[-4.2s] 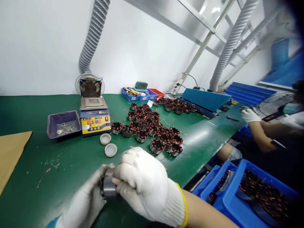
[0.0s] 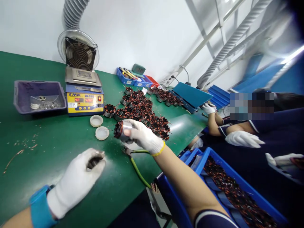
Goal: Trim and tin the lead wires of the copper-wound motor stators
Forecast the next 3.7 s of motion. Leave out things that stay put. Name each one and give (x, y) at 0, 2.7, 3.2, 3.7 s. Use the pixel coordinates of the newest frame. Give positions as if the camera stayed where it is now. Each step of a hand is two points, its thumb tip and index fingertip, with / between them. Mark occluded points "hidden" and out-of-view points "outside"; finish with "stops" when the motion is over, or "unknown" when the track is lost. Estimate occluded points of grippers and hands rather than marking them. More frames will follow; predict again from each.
copper-wound motor stator: (123, 131) (89, 61) (132, 94) (98, 168)
left hand: (104, 163)/(104, 162) (104, 167)/(109, 161) (104, 163)/(105, 154) (114, 168)/(105, 157)
right hand: (120, 135)/(118, 126) (80, 48)/(87, 58) (128, 95)/(128, 90) (86, 191)/(102, 150)

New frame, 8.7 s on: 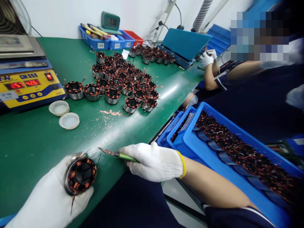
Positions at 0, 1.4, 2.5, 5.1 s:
copper-wound motor stator: (81, 175) (83, 173) (73, 172) hidden
green-handled wire cutters: (124, 156) (118, 157) (124, 132) hidden
left hand: (90, 179)/(87, 160) (89, 176)/(84, 154) (79, 176)/(83, 162) unknown
right hand: (130, 168)/(120, 162) (122, 171)/(118, 169) (125, 137)/(126, 125) (109, 126)/(102, 98)

